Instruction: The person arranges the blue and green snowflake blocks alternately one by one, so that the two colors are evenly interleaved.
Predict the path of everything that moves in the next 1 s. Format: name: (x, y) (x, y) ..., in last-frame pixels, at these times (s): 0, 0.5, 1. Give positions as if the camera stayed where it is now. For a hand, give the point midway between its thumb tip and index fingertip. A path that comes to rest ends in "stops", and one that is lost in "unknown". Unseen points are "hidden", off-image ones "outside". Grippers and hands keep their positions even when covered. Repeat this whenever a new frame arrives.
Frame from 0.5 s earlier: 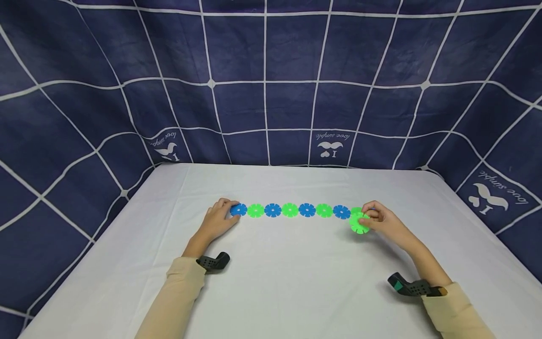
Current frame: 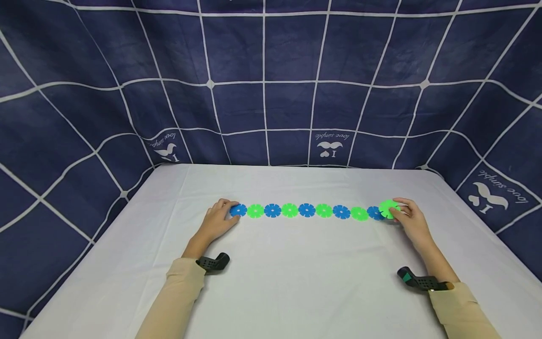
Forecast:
right hand: (392, 205) (404, 210) unknown

